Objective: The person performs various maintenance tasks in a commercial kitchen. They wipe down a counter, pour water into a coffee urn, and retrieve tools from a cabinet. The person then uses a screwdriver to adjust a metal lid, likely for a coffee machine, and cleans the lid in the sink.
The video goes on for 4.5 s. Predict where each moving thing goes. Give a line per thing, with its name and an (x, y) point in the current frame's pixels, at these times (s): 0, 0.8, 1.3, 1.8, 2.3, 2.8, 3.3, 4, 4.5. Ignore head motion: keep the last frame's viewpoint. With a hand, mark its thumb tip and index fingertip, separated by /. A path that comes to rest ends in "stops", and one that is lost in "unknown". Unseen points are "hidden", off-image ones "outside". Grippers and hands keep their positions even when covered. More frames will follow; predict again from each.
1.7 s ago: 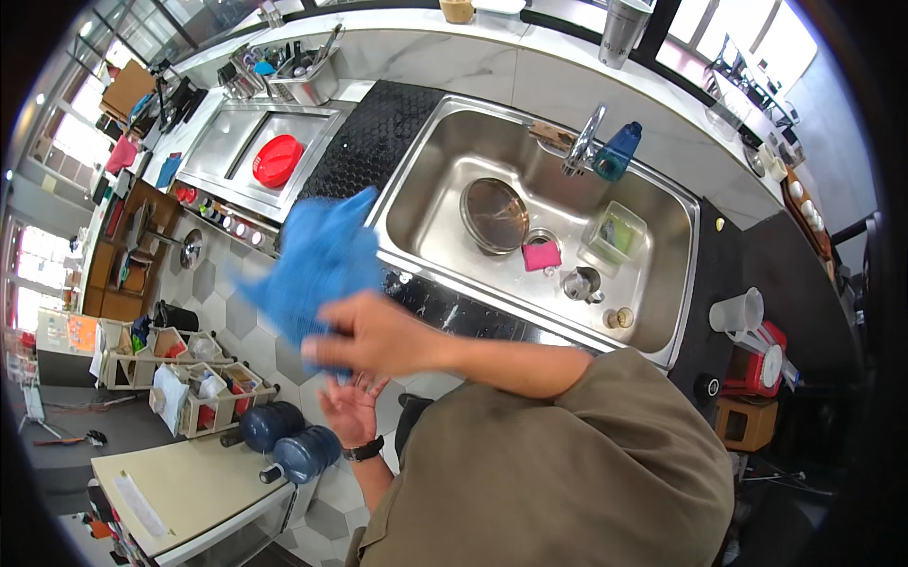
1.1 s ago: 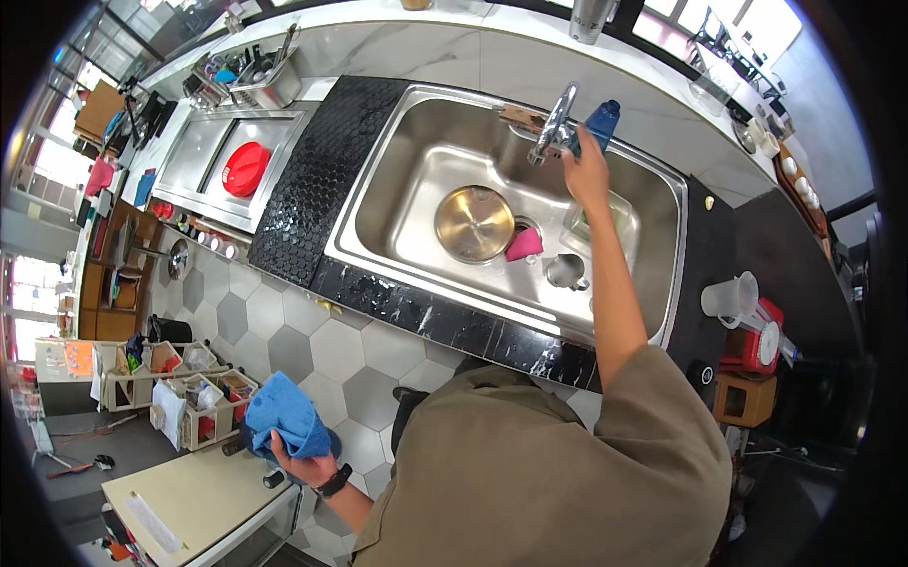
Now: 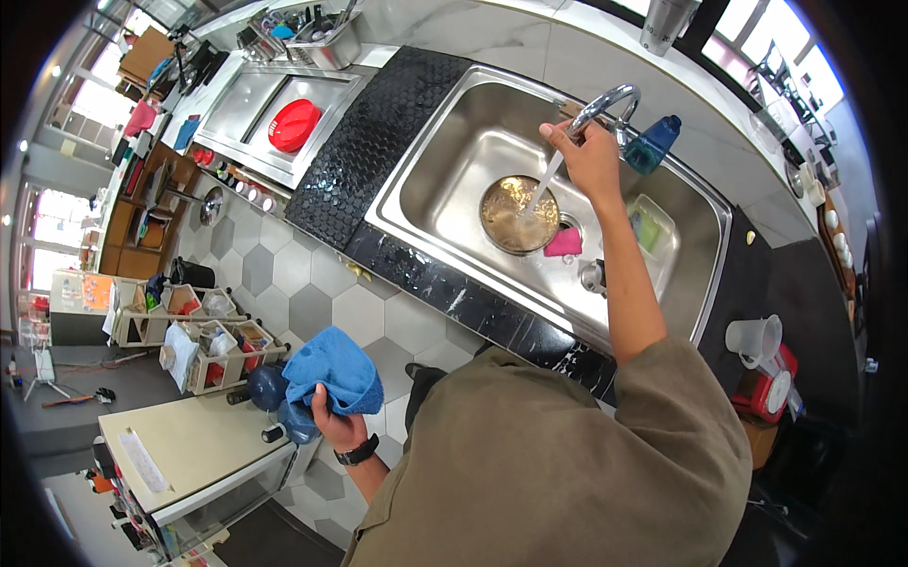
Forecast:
blue microfiber cloth: (335, 371) (350, 363) (353, 370) (353, 365) (350, 366) (399, 348) (281, 379) (244, 383) (286, 483)
chrome gooseneck faucet: (607, 103) (603, 90) (601, 99) (613, 119) (616, 121) (602, 124) (602, 124) hidden hidden
left hand: (313, 389)/(312, 366) (333, 378)/(331, 358) (337, 384)/(333, 364) (333, 380)/(332, 359) (335, 378)/(331, 357) (380, 379)/(371, 375) (236, 423)/(239, 415) (206, 400)/(211, 400) (273, 528)/(282, 528)
right hand: (543, 128)/(561, 139) (531, 116)/(548, 125) (541, 129)/(558, 137) (611, 140)/(601, 153) (619, 157)/(596, 155) (386, 328)/(401, 329) (291, 321)/(309, 313) (247, 367)/(247, 366) (255, 466)/(260, 463)

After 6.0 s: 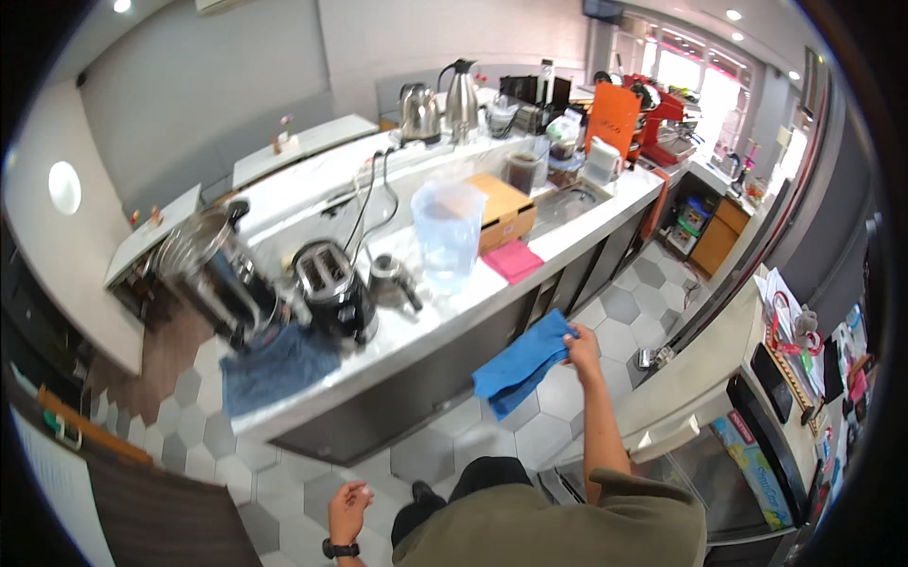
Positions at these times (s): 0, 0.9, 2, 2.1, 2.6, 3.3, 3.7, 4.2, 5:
blue microfiber cloth: (525, 363) (557, 218) stops
clear plastic measuring pitcher: (448, 235) (448, 235) (457, 225) (457, 219) (381, 187) (252, 216) (232, 218) (230, 217) (227, 205)
left hand: (367, 491)/(365, 485) (288, 337)/(278, 309) (375, 502)/(377, 504) (384, 511)/(386, 514) (361, 494)/(362, 498) (373, 503)/(376, 505) (357, 489)/(361, 491) (361, 493)/(366, 492) (363, 497)/(368, 494)
right hand: (566, 335)/(563, 327) (555, 252)/(558, 248) (493, 244)/(495, 242) (495, 242)/(499, 241) (438, 143)/(451, 135) (226, 151)/(253, 148) (202, 158)/(229, 154) (193, 159)/(224, 151) (184, 163)/(217, 151)

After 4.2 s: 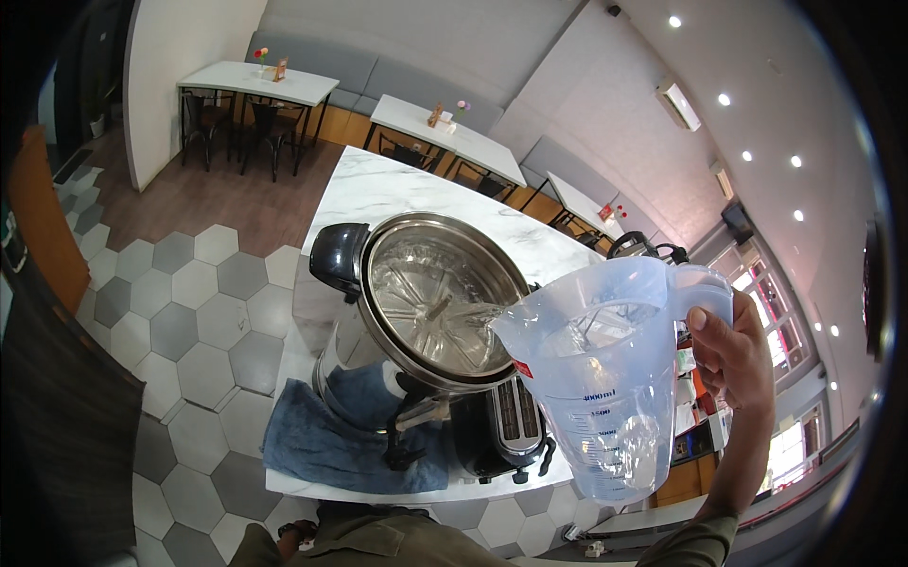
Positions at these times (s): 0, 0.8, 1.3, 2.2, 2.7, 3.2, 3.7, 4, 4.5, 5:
clear plastic measuring pitcher: (599, 376) (602, 354) (607, 337) (607, 299) (600, 289) (556, 313) (653, 402) (635, 466) outside outside
left hand: (316, 535)/(318, 533) (311, 534)/(314, 532) (314, 542)/(317, 538) (319, 535)/(319, 533) (325, 538)/(320, 531) (372, 528)/(367, 525) (399, 401)/(398, 381) (364, 397)/(367, 367) outside outside
right hand: (691, 308)/(678, 307) (668, 275)/(661, 281) (653, 254)/(652, 255) (608, 214)/(614, 212) (615, 299)/(610, 233) (710, 282)/(689, 291) (713, 441)/(715, 421) (684, 513)/(669, 494) outside unknown

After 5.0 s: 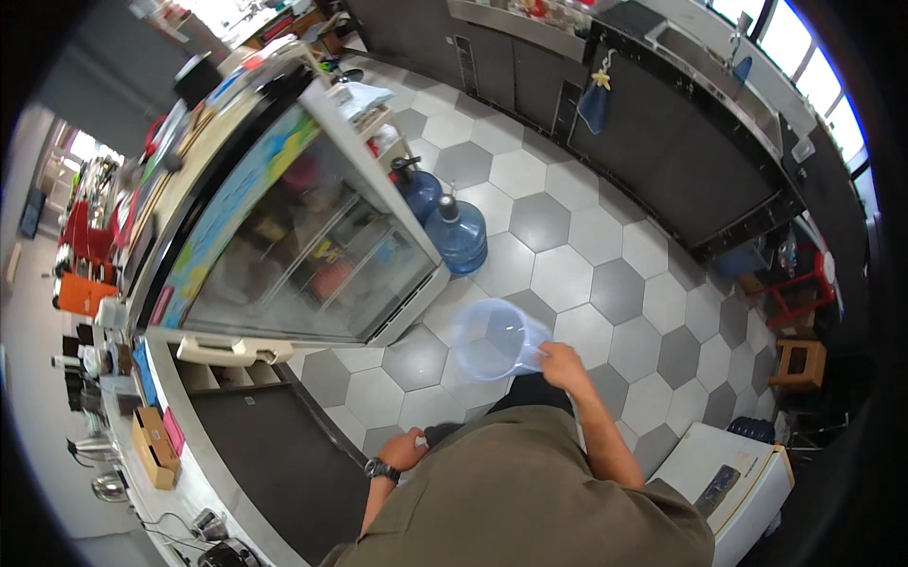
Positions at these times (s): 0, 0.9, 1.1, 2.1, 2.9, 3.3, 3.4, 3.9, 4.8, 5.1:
clear plastic measuring pitcher: (494, 340) (503, 185) (481, 194) (463, 197) (463, 197) (463, 197) (463, 197) (463, 197) hidden hidden
left hand: (428, 445)/(422, 434) (459, 229)/(451, 232) (463, 223)/(453, 227) (455, 217)/(446, 230) (454, 214)/(447, 228) (456, 217)/(445, 232) (462, 225)/(445, 241) (528, 236)/(523, 242) (397, 108)/(402, 117) (319, 73)/(317, 77)
right hand: (540, 356)/(541, 353) (533, 193)/(531, 194) (508, 193)/(510, 194) (401, 171)/(394, 174) (399, 172)/(396, 174) (400, 171)/(394, 173) (412, 166)/(407, 166) (563, 138)/(579, 145) (376, 34)/(379, 42) (343, 22)/(346, 29)

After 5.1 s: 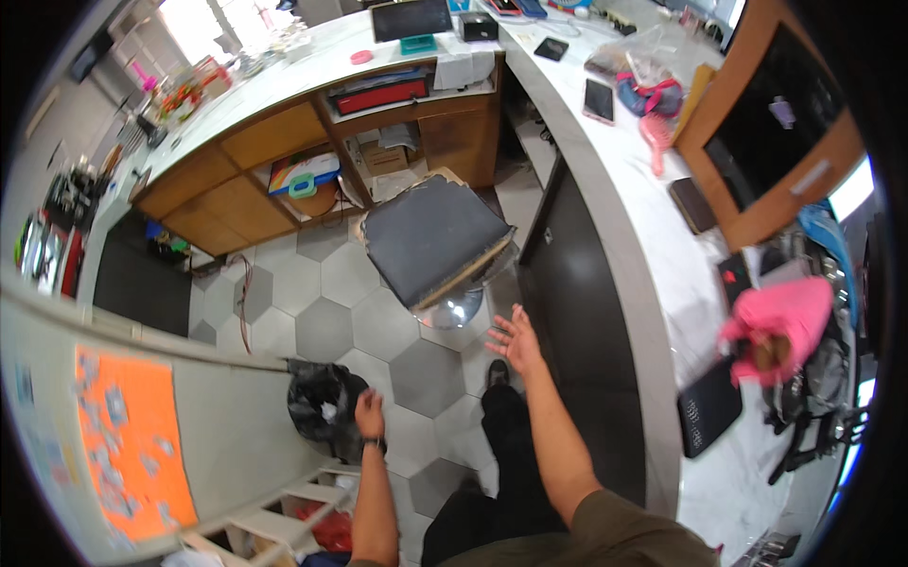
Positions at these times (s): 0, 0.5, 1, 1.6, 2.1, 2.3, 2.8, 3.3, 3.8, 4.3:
worn gray bar stool: (431, 238) (438, 234) (346, 210) (338, 184) stops
dark gray sliding cabinet door: (575, 269) (575, 269) (575, 269) (595, 285) (598, 342) (600, 357) (598, 358) (561, 313) stops
yellow-handled screwdriver: hidden hidden hidden hidden hidden hidden hidden hidden (548, 255) (557, 296)
round gold-rimmed tin: hidden hidden hidden hidden (560, 244) (560, 244) (560, 244) (560, 244) (560, 244) (580, 273)
left hand: (382, 394)/(378, 389) (371, 242)/(376, 258) (298, 194)/(299, 210) (276, 200)/(272, 191) (358, 272)/(359, 259) (389, 300)/(392, 286) (374, 325)/(376, 312) (373, 408)/(373, 401) (380, 412)/(380, 409) (367, 420)/(369, 416)
right hand: (523, 309)/(517, 307) (486, 278)/(488, 266) (376, 237)/(377, 238) (557, 272)/(561, 261) (571, 338)/(575, 333) (573, 352)/(577, 349) (576, 360)/(578, 362) (566, 269)/(567, 270) (546, 259)/(551, 254) (568, 279)/(562, 280)

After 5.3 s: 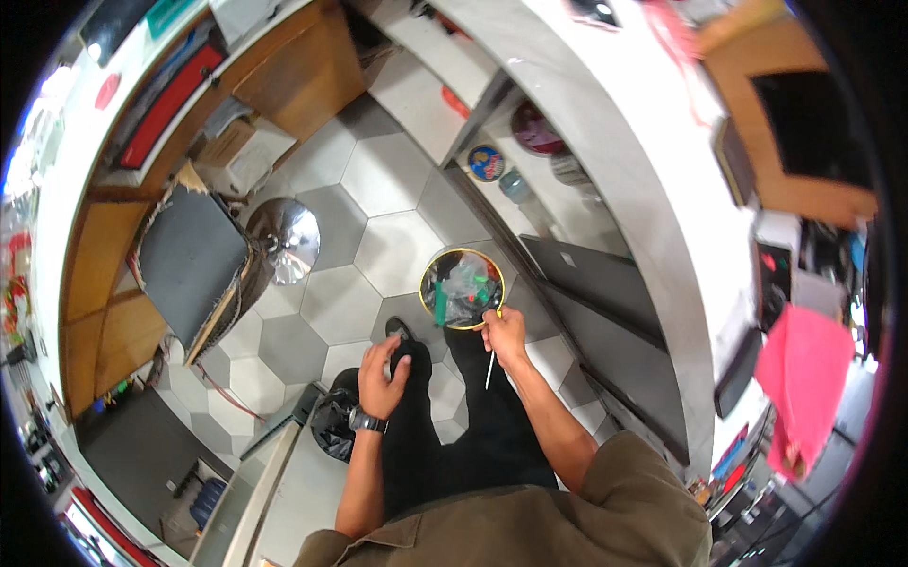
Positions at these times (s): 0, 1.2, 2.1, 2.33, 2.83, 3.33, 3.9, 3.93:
yellow-handled screwdriver: (494, 352) (732, 493) (761, 456) (757, 425) (793, 457) (753, 425) hidden hidden
round gold-rimmed tin: (463, 288) (773, 466) (793, 438) stops
green-handled pliers with clear plastic bag: (460, 288) (773, 480) (816, 412) (812, 416) (818, 428) stops
black and green tape measure: (485, 293) (766, 444) hidden hidden (789, 454) (752, 417) (760, 419) (760, 419)
left hand: (407, 361)/(399, 341) (783, 465)/(792, 463) (842, 392)/(842, 379) (837, 399)/(835, 387) (841, 412)/(842, 402) stops
right hand: (487, 314)/(483, 321) (752, 466)/(747, 464) (757, 431)/(765, 418) (742, 422)/(745, 403) (781, 468)/(792, 445) (746, 425)/(754, 413) (737, 398)/(741, 385) (736, 394)/(739, 383)

